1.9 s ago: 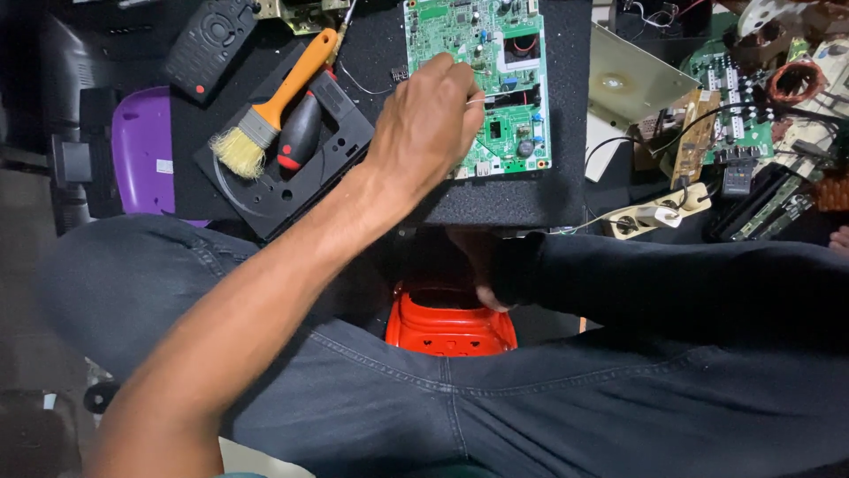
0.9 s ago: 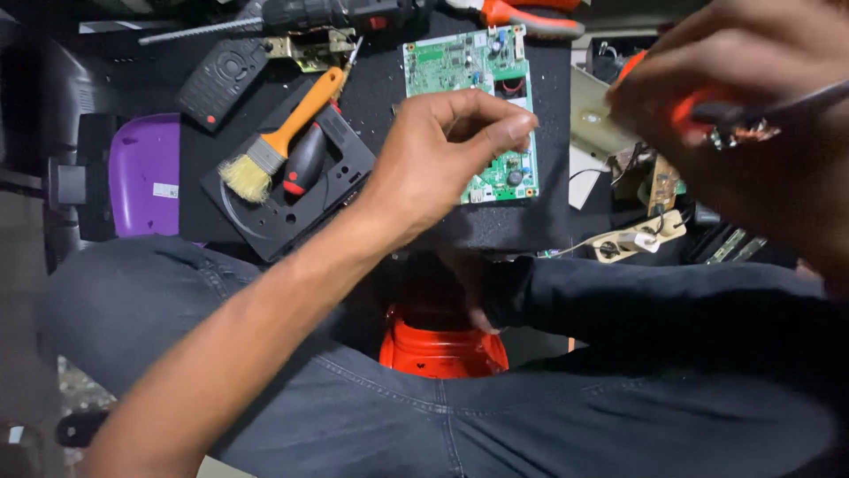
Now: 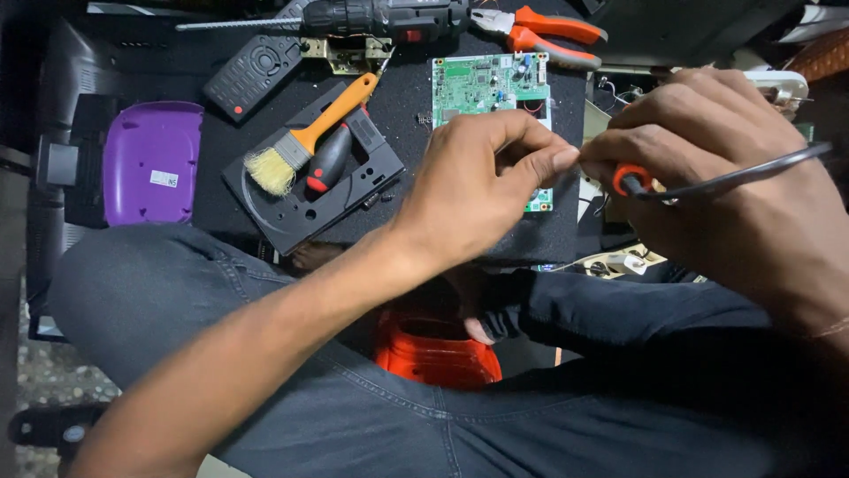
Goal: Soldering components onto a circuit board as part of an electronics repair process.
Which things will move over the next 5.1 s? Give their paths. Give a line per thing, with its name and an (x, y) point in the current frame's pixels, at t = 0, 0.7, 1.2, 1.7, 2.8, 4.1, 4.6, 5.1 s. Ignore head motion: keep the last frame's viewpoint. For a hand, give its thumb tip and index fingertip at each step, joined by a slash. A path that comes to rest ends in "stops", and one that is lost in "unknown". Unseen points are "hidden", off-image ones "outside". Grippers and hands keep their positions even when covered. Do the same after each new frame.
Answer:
orange soldering iron: (629, 178) (667, 143) (668, 140) (668, 130) (646, 161) (694, 97) (666, 143) (653, 169)
short thin wire: hidden (533, 145) (538, 145) (523, 132) (519, 135) (508, 125) (520, 138) (529, 150)
left hand: (573, 153)/(566, 166) (576, 155)/(572, 145) (578, 157)/(586, 153) (571, 139)/(577, 142) (572, 141)/(570, 147) (565, 125)/(568, 127) (581, 145)/(582, 154) (578, 165)/(571, 171)
right hand: (576, 165)/(591, 154) (594, 139)/(608, 131) (590, 134)/(604, 131) (603, 122)/(614, 110) (593, 148)/(599, 143) (656, 117)/(674, 111) (599, 163)/(623, 127) (588, 175)/(592, 154)

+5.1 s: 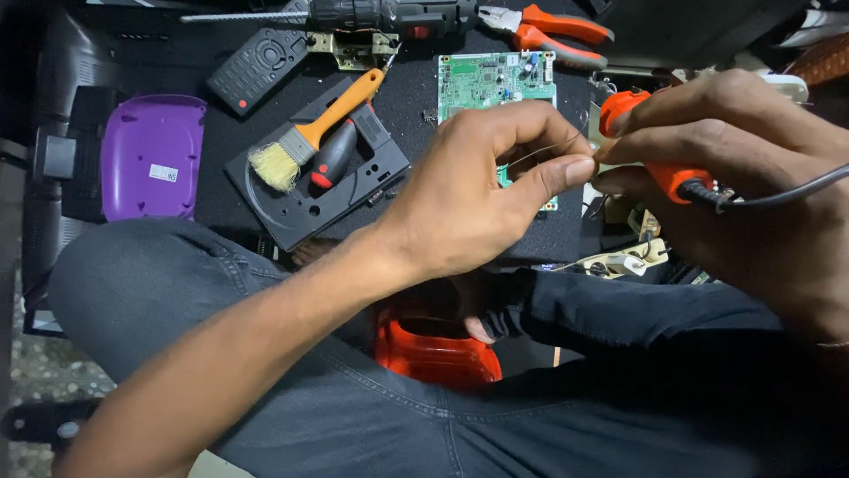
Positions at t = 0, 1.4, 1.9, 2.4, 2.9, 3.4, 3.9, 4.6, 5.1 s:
orange soldering iron: (666, 170) (650, 145) (647, 155) (642, 162) (638, 175) (638, 173) (633, 151) stops
short thin wire: (541, 150) (526, 128) (521, 130) (526, 133) (526, 135) (521, 134) (510, 134) stops
left hand: (591, 166)/(583, 172) (574, 140)/(580, 132) (573, 139)/(578, 135) (573, 139)/(580, 140) (568, 146)/(573, 150) (572, 142)/(579, 143) (568, 125)/(577, 127) (561, 135)/(568, 139) (564, 143)/(567, 144)
right hand: (600, 175)/(605, 155) (578, 146)/(601, 121) (580, 156)/(603, 131) (579, 134)/(603, 133) (582, 146)/(598, 151) (580, 132)/(602, 139) (588, 110)/(607, 120) (584, 138)/(597, 112) (571, 137)/(587, 127)

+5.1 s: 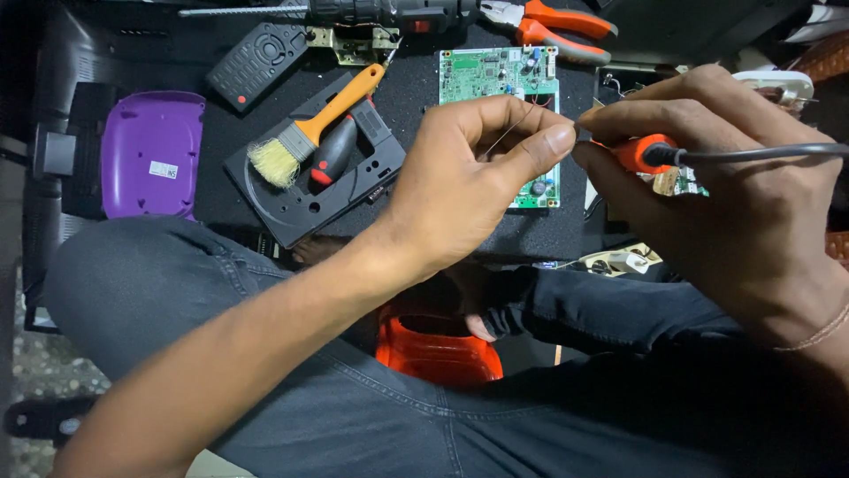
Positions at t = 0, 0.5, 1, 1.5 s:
right hand: (575, 133)/(593, 123) (567, 139)/(598, 129) (578, 150)/(595, 118) (572, 144)/(587, 132)

